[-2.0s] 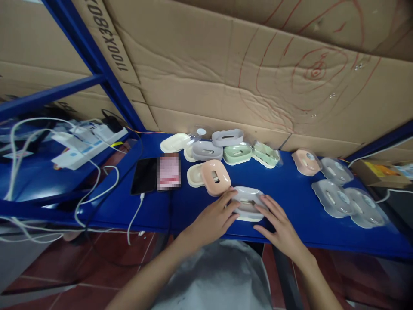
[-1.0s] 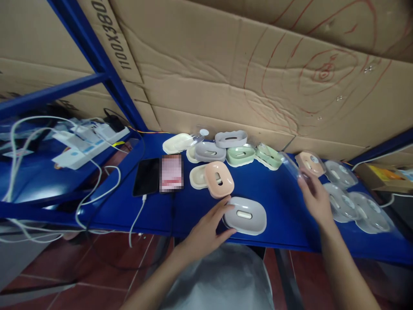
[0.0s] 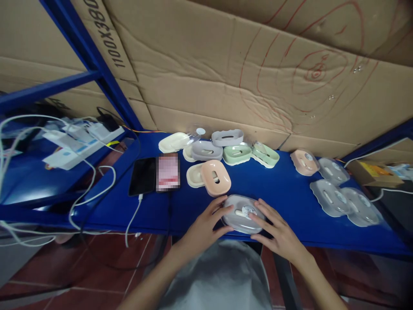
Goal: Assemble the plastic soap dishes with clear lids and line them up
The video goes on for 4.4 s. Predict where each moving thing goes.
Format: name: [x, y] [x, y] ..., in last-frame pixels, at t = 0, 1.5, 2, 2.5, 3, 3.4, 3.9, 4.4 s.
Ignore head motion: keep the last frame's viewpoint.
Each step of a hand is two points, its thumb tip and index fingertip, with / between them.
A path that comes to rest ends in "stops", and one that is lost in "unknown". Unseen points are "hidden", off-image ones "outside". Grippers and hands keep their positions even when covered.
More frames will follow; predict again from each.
gray slotted soap tray: [243, 214] [292, 166] [294, 169] stops
clear lid with sticker: [243, 212] [292, 163] [294, 167] stops
green slotted soap tray: [265, 154] [265, 154] [262, 173] [261, 169] [259, 171] [244, 198] [240, 208] [239, 209]
cream soap dish base: [263, 162] [263, 162] [258, 182] [256, 188] [239, 211] [239, 215] [240, 223] [240, 225]
clear lid with sticker: hidden hidden [268, 157] [268, 157] [268, 157] [268, 157] [268, 157] [263, 170]
left hand: [229, 227]/[233, 209] [229, 225]/[236, 212] [230, 225]/[235, 214] [230, 225]/[236, 215] [232, 228]/[234, 222] [229, 223]/[235, 208] [231, 226]/[236, 219] [229, 225]/[233, 219]
right hand: [254, 234]/[249, 215] [282, 171]/[287, 159] [272, 183]/[270, 178] [264, 192]/[260, 184] [265, 191]/[261, 179] [265, 209]/[259, 202] [258, 220]/[252, 211] [258, 180]/[265, 168]

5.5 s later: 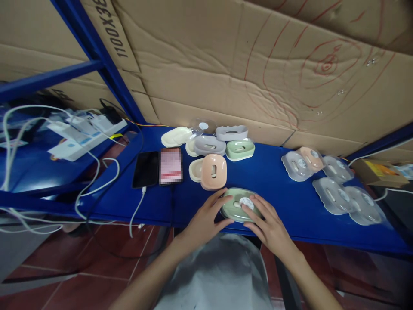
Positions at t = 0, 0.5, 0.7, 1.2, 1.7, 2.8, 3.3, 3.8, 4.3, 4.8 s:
gray slotted soap tray: [297, 166] [297, 166] [298, 165] [293, 158] stops
clear lid with sticker: [297, 164] [297, 164] [298, 163] [293, 156] stops
green slotted soap tray: [240, 206] [274, 164] [275, 156] stops
clear lid with sticker: [241, 203] [274, 161] [276, 154] stops
peach slotted soap tray: [214, 171] [214, 171] [215, 170] [226, 179] [257, 196] [234, 199] [240, 193] stops
cream soap dish base: [196, 171] [196, 171] [196, 171] [196, 171] [196, 171] [234, 213] hidden hidden hidden hidden
clear lid with sticker: hidden hidden hidden hidden hidden hidden hidden [191, 137] [218, 162] [248, 189]
left hand: [231, 219]/[233, 198] [218, 201]/[219, 188] [220, 202]/[222, 191] [226, 210]/[233, 203] [222, 201]/[221, 181] [223, 217]/[229, 207] [202, 161]/[203, 148] [189, 147]/[191, 141] [216, 157]/[217, 154] [228, 190]/[233, 171]
right hand: [248, 222]/[242, 206] [274, 176]/[284, 162] [285, 174]/[298, 163] [263, 178]/[268, 162] [257, 216]/[258, 205] [246, 217]/[240, 205] [251, 211]/[247, 194] [252, 211]/[251, 193] [256, 212]/[265, 203] [251, 203]/[253, 184]

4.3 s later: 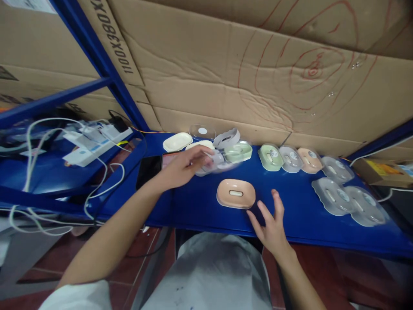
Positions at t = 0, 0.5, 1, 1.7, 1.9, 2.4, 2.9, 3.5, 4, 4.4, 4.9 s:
peach slotted soap tray: [236, 194] [237, 194] [235, 196] [237, 198] [253, 199] [299, 183] stops
clear lid with sticker: [212, 164] [242, 189] [236, 195] [238, 196] [254, 197] [299, 181] stops
gray slotted soap tray: [226, 139] [226, 139] [226, 139] [226, 139] [226, 139] [229, 139] [246, 179] [249, 189] [257, 186] [266, 185] [234, 203]
cream soap dish base: [200, 146] [200, 146] [200, 146] [200, 146] [200, 146] [200, 146] [200, 146] [200, 146] [202, 150] [243, 212] [235, 219]
gray slotted soap tray: [209, 162] [209, 162] [209, 162] [209, 162] [209, 162] [209, 162] [209, 162] [212, 169] [223, 176] stops
left hand: [211, 160]/[213, 157] [224, 191]/[228, 173] [228, 209]/[230, 189] [231, 210]/[233, 190] [225, 205]/[228, 185] [224, 149]/[225, 140] [245, 188]/[238, 183] [209, 181]/[213, 175] [197, 156]/[199, 154] [222, 219]/[226, 217] [220, 216]/[227, 204]
right hand: [252, 213]/[258, 203] [248, 204]/[249, 185] [242, 211]/[240, 192] [244, 213]/[242, 194] [260, 212]/[260, 194] [272, 202]/[277, 185] [257, 212]/[266, 192] [256, 206]/[253, 196] [262, 203]/[262, 194] [271, 200]/[270, 195] [245, 221]/[238, 211]

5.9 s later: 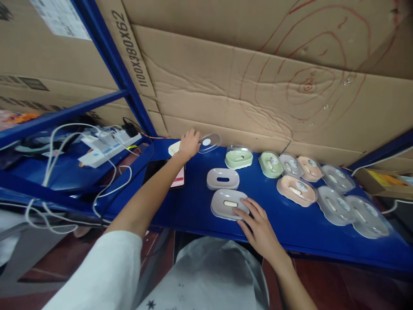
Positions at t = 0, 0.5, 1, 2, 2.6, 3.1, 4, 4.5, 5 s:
gray slotted soap tray: [230, 204] [223, 186] [221, 186] [230, 206] [251, 209] [276, 204] stops
clear lid with sticker: [208, 143] [229, 184] [234, 187] [230, 202] [252, 207] [277, 202] stops
clear lid with sticker: hidden hidden hidden hidden hidden hidden [230, 151] [218, 150] [205, 150]
left hand: [199, 143]/[200, 137] [208, 184]/[210, 183] [220, 196]/[217, 180] [221, 219]/[224, 195] [217, 200]/[222, 182] [225, 173]/[224, 173] [222, 157]/[222, 151] [222, 158]/[222, 157] [236, 164]/[237, 160]
right hand: [241, 221]/[233, 210] [232, 204]/[236, 183] [244, 202]/[243, 187] [239, 224]/[235, 206] [261, 227]/[258, 211] [242, 221]/[234, 209] [238, 219]/[232, 209] stops

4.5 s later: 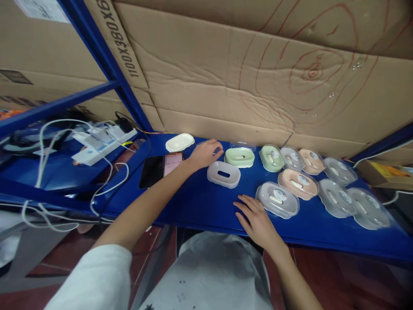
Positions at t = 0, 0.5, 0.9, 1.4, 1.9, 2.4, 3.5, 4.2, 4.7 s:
gray slotted soap tray: [223, 174] [223, 174] [223, 174] [226, 197] [236, 188] [226, 194] [214, 195] stops
cream soap dish base: [239, 164] [239, 164] [227, 166] [223, 171] [224, 167] [225, 207] [220, 209] hidden hidden
clear lid with sticker: [243, 144] [243, 144] [243, 144] [243, 144] [243, 144] [243, 144] [228, 164] [211, 194] [214, 194]
green slotted soap tray: [239, 157] [241, 156] [223, 156] [215, 153] [203, 144] stops
clear lid with sticker: [217, 145] [204, 145] stops
left hand: [221, 153]/[222, 153] [236, 159]/[237, 155] [218, 158]/[220, 157] [211, 158]/[213, 156] [212, 164]/[218, 158] [213, 208]/[215, 188] [213, 210]/[212, 187] [215, 210]/[210, 185] [214, 210]/[211, 189]
right hand: [239, 215]/[233, 205] [239, 215]/[233, 205] [240, 215]/[234, 198] [229, 214]/[226, 203] [242, 206]/[238, 194] [239, 211]/[232, 199] [235, 173]/[235, 164] [229, 207]/[222, 191] [229, 211]/[222, 194]

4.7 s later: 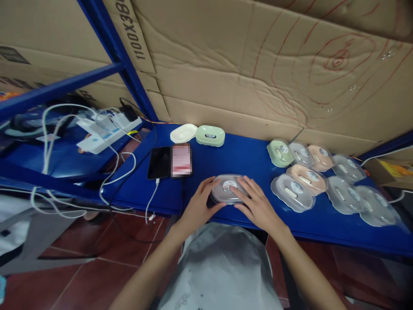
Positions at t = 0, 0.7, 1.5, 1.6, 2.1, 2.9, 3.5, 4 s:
gray slotted soap tray: [293, 193] [320, 205] [325, 209] stops
clear lid with sticker: [294, 190] [321, 203] [326, 207] stops
gray slotted soap tray: [229, 189] [259, 151] stops
clear lid with sticker: [229, 187] [259, 148] stops
green slotted soap tray: [210, 135] [210, 135] [237, 169] [241, 177] [266, 175] [262, 179] [263, 177] [242, 186]
clear lid with sticker: [210, 135] [210, 135] [237, 170] [241, 167] [242, 170] [214, 142] stops
cream soap dish base: [183, 133] [183, 133] [183, 133] [183, 133] [183, 133] [190, 130] [237, 191] [239, 199]
left hand: [224, 202]/[221, 181] [247, 155]/[248, 141] [229, 183]/[236, 179] [230, 192]/[239, 189] [239, 197]/[241, 175] [192, 138]/[190, 135] [229, 202]/[235, 188] [229, 202]/[233, 180]
right hand: [238, 203]/[232, 187] [314, 223]/[304, 212] [254, 201]/[248, 191] [253, 202]/[249, 188] [272, 193]/[269, 185] [268, 193]/[265, 187] [273, 192]/[269, 185] [254, 203]/[246, 191]

